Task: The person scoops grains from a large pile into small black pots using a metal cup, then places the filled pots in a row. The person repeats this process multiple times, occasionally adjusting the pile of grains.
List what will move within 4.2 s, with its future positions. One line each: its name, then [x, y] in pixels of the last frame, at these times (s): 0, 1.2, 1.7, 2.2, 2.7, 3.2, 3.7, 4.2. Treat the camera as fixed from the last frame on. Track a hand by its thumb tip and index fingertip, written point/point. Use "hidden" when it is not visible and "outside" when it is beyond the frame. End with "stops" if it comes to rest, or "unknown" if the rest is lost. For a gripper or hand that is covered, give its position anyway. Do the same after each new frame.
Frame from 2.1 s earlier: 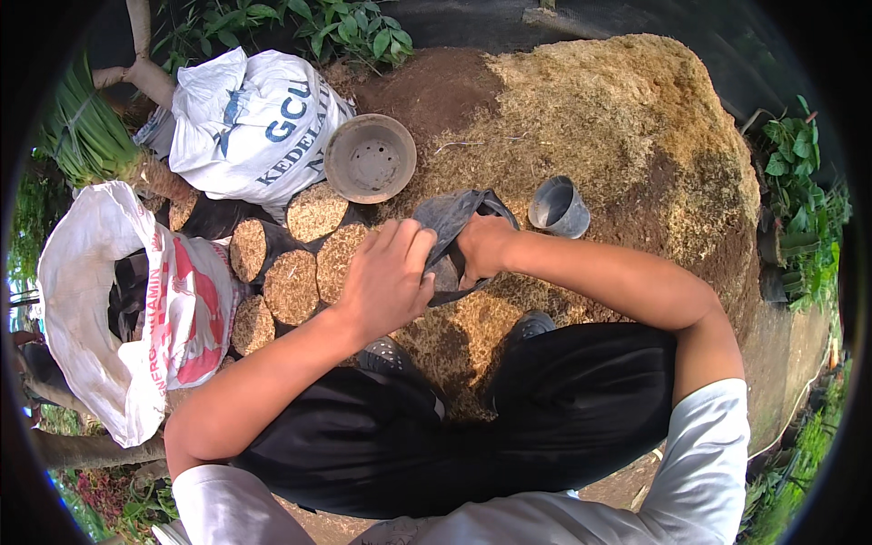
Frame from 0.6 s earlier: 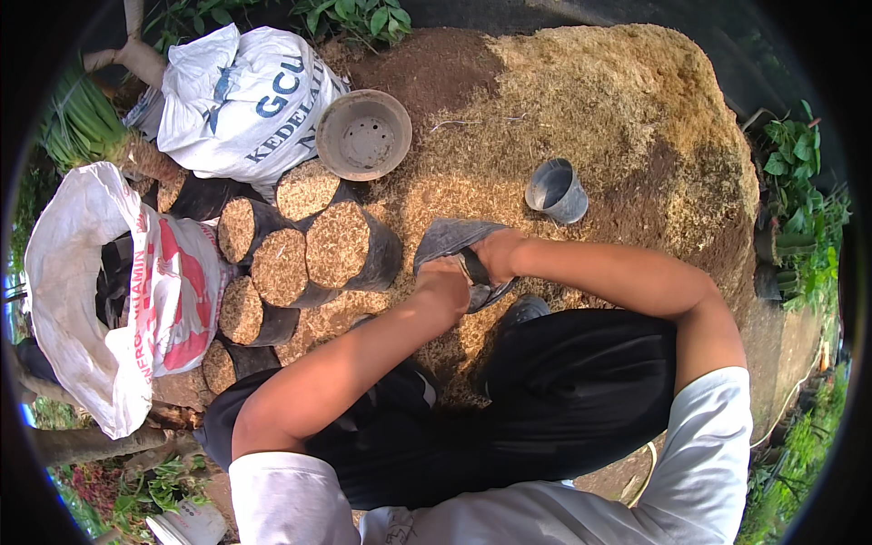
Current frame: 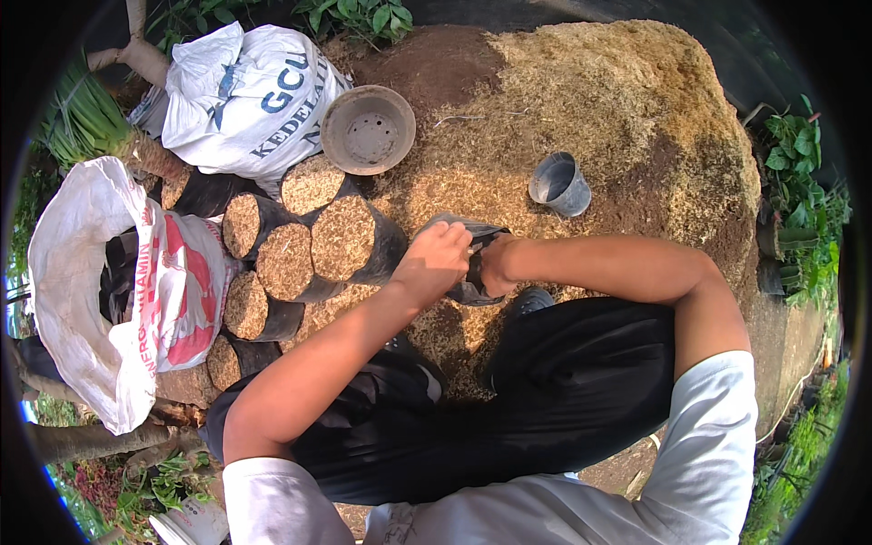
black plastic planter bag: [470, 262] [444, 294] [440, 305] stops
small dark grey scoop pot: [560, 185] [551, 194] [561, 168] [536, 179] [521, 188] [537, 182] [575, 161] [533, 173]
thin pale stick: hidden hidden hidden hidden hidden [517, 228] [494, 217] hidden
left hand: [450, 261]/[448, 254] [428, 270]/[412, 255] [483, 256]/[461, 229] [493, 231]/[470, 204] [496, 209]/[498, 176] [507, 242]/[503, 239] [460, 230]/[450, 208] [516, 214]/[501, 166]
right hand: [498, 292]/[498, 280] [527, 180]/[533, 147] [558, 194]/[581, 151] [534, 223]/[539, 170] [526, 211]/[542, 179] [540, 202]/[567, 178] [576, 175]/[604, 158] [521, 206]/[541, 165]

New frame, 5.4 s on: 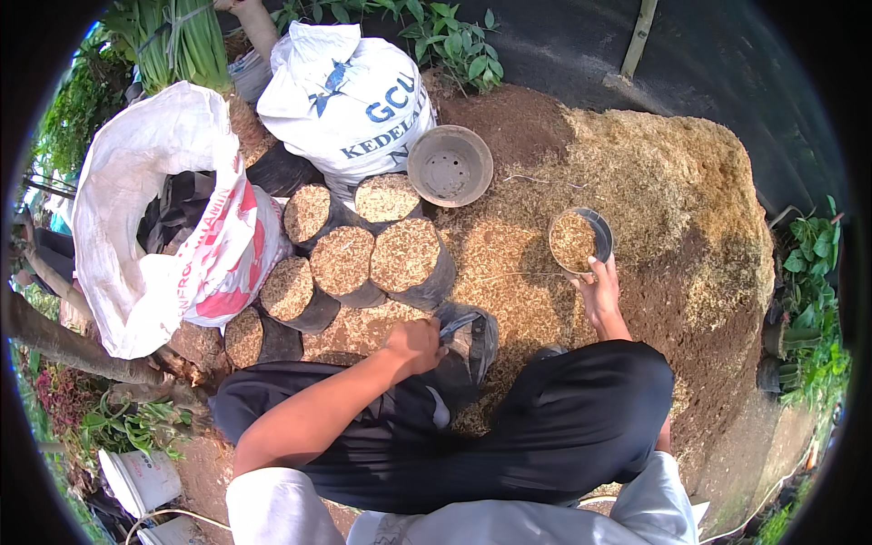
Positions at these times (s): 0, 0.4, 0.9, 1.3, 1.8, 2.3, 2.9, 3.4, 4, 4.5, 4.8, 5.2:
black plastic planter bag: [463, 352] [500, 300] [499, 281] [494, 284] [491, 294] [481, 302] [480, 301] [483, 303] [468, 332] [472, 350] [474, 343] [480, 347]
small dark grey scoop pot: [580, 241] [587, 228] [528, 245] [515, 245] [508, 259] [518, 255] [511, 255] [514, 248] [483, 267] [483, 271] [486, 266] [568, 241]
left hand: [452, 348]/[436, 316] [471, 275]/[460, 282] [476, 290]/[466, 296] [482, 291]/[474, 288] [479, 303]/[474, 295] [456, 307]/[440, 303] [446, 289]/[434, 291] [447, 289]/[436, 295] [432, 343]/[416, 347] [435, 343]/[430, 348] [431, 335]/[424, 333] [466, 300]/[461, 297]
right hand: [592, 255]/[599, 238] [603, 245]/[610, 218] [539, 268]/[550, 213] [531, 290]/[514, 244] [529, 303]/[508, 264] [530, 300]/[526, 251] [525, 290]/[532, 240] [519, 283]/[544, 219] [496, 303]/[505, 231] [496, 309]/[502, 228] [498, 301]/[505, 227] [562, 264]/[604, 220]

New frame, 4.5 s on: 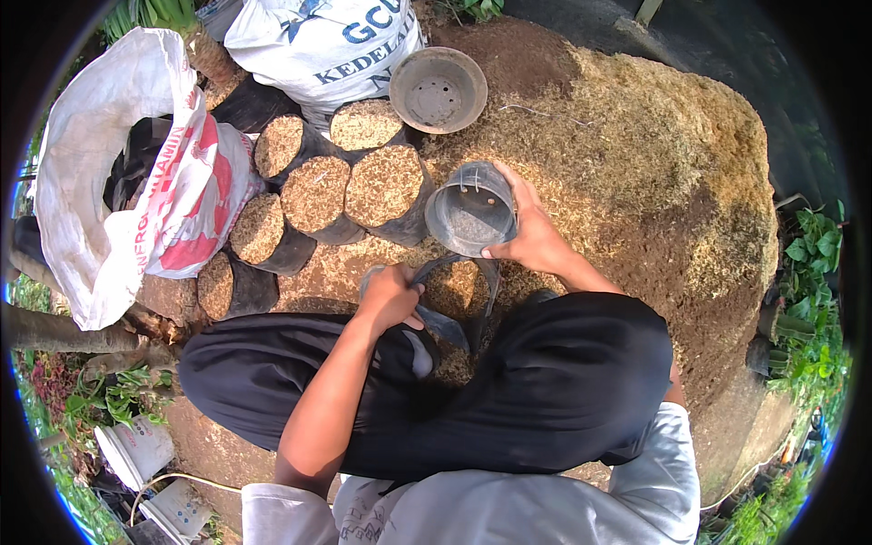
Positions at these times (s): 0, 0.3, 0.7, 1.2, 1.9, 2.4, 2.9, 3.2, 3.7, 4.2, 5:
small dark grey scoop pot: [471, 210] [476, 204] [578, 181] [620, 141] [580, 182] [581, 175] [581, 168] [535, 210] [459, 274] [452, 285] [452, 290]
left hand: [417, 289]/[411, 294] [413, 279]/[405, 276] [451, 242]/[446, 238] [538, 216]/[512, 175] [542, 215]/[546, 170] [544, 195]/[539, 159] [503, 191]/[503, 180] [461, 260]/[449, 234] [430, 249]/[431, 248] [437, 251]/[438, 243] [436, 254]/[442, 240]
right hand: [485, 253]/[495, 164] [488, 244]/[499, 162] [561, 208]/[610, 166] [596, 176]/[621, 138] [554, 219]/[591, 188] [573, 206]/[592, 190] [590, 187]/[602, 165] [557, 218]/[566, 167] [496, 302]/[476, 257] [495, 302]/[474, 270] [496, 301]/[476, 275]

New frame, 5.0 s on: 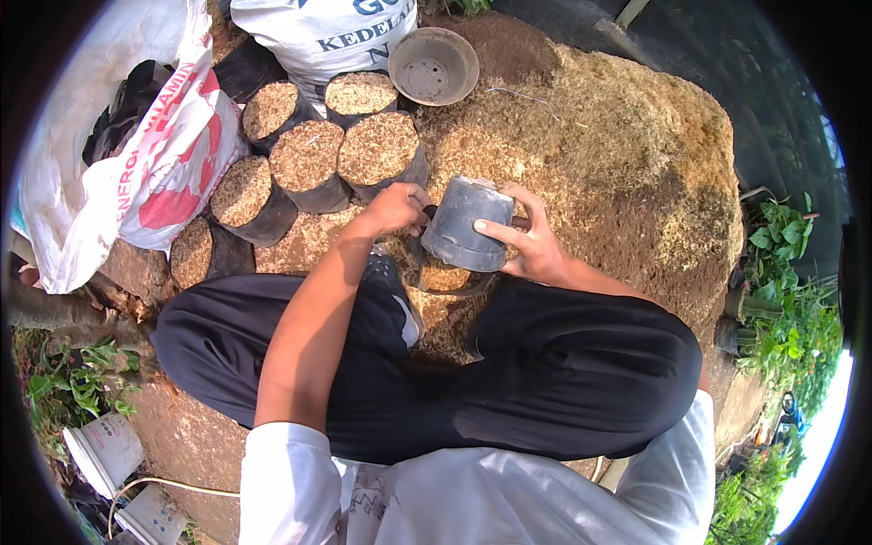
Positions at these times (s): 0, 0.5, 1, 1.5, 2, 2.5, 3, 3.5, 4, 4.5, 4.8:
black plastic planter bag: [450, 268] [454, 253] [449, 260] [449, 260] [449, 260] [449, 260] [449, 260] [449, 260] [449, 260] [452, 262] [530, 310]
small dark grey scoop pot: [469, 225] [520, 170] [594, 157] [591, 205] stops
left hand: [422, 221]/[428, 209] [433, 207]/[429, 207] [472, 203]/[452, 166] [504, 179]/[476, 152] [492, 195]/[470, 180] [519, 174]/[504, 160] [513, 138]/[504, 104] [499, 163]/[516, 141] [494, 203]/[462, 192] [414, 253]/[401, 254] [479, 327]/[469, 332]
right hand: [487, 262]/[475, 227] [534, 181]/[550, 157] [564, 196]/[588, 197] [516, 163]/[548, 143] [515, 227]/[545, 190] [552, 178]/[575, 142] [545, 137]/[574, 125] [543, 181]/[558, 157] [521, 252]/[534, 258] [497, 281]/[493, 269] [574, 308]/[565, 298]

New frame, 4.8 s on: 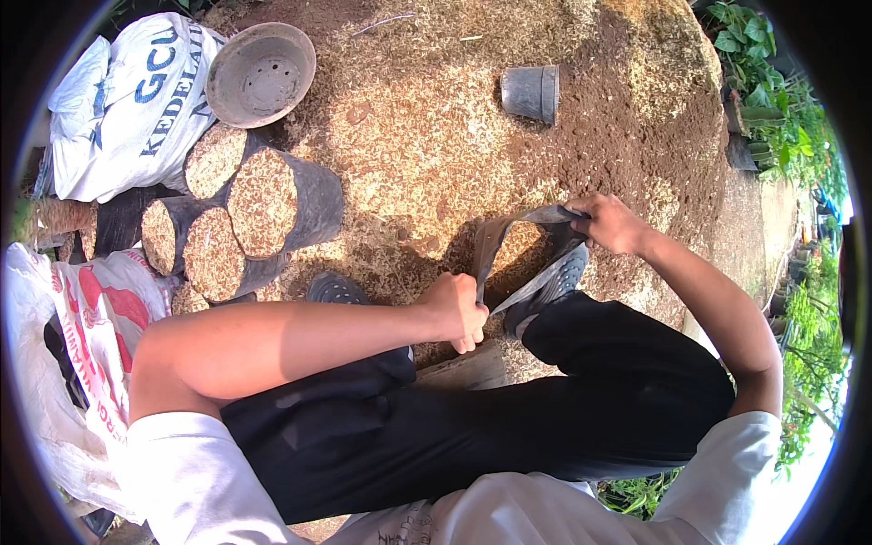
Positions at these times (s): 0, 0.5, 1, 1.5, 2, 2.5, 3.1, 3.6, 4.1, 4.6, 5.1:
left hand: [479, 308]/[473, 315] [436, 295]/[434, 273] [335, 272]/[322, 246] [371, 268]/[366, 229] [393, 271]/[382, 235] [382, 298]/[391, 269] [396, 260]/[393, 219] [392, 180]/[357, 193] [414, 134]/[411, 142] [397, 102]/[377, 111] [400, 65]/[402, 69]
right hand: [574, 226]/[559, 217] [504, 224]/[485, 178] [395, 324]/[369, 301] [409, 249]/[391, 225] [421, 265]/[401, 236] [434, 300]/[406, 276] [449, 230]/[435, 197] [424, 178]/[485, 142] [446, 122]/[475, 70] [430, 106]/[468, 58] [444, 114]/[453, 66]

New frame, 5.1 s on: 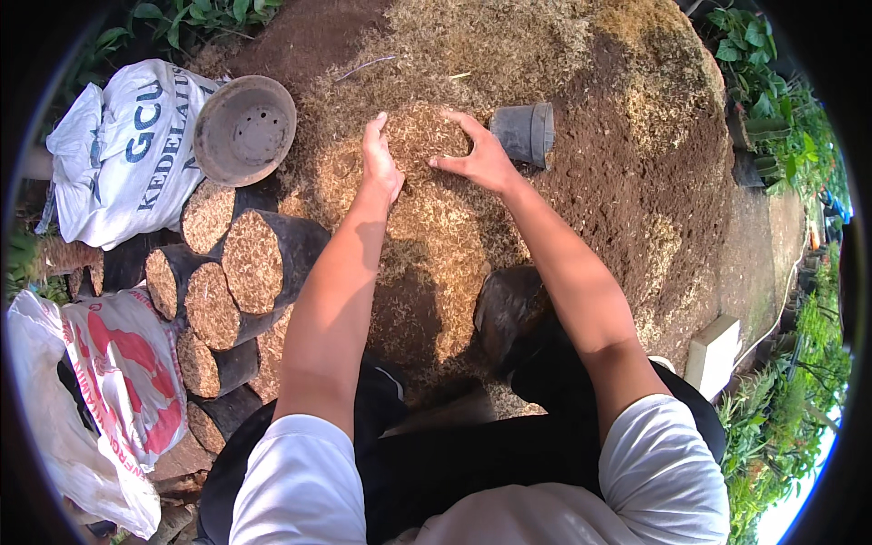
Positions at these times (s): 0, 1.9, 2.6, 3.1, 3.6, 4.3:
thin pale stick: hidden hidden [363, 133] [363, 133] [363, 133] [394, 110]
left hand: [384, 112]/[390, 112] [384, 139]/[381, 150] [407, 95]/[383, 95] [404, 127]/[385, 129] [401, 137]/[401, 144] [409, 175]/[388, 183]
right hand: [430, 164]/[439, 109] [461, 126]/[470, 141] [426, 108]/[455, 86] [450, 137]/[467, 119] [438, 134]/[466, 137] [445, 166]/[466, 157]

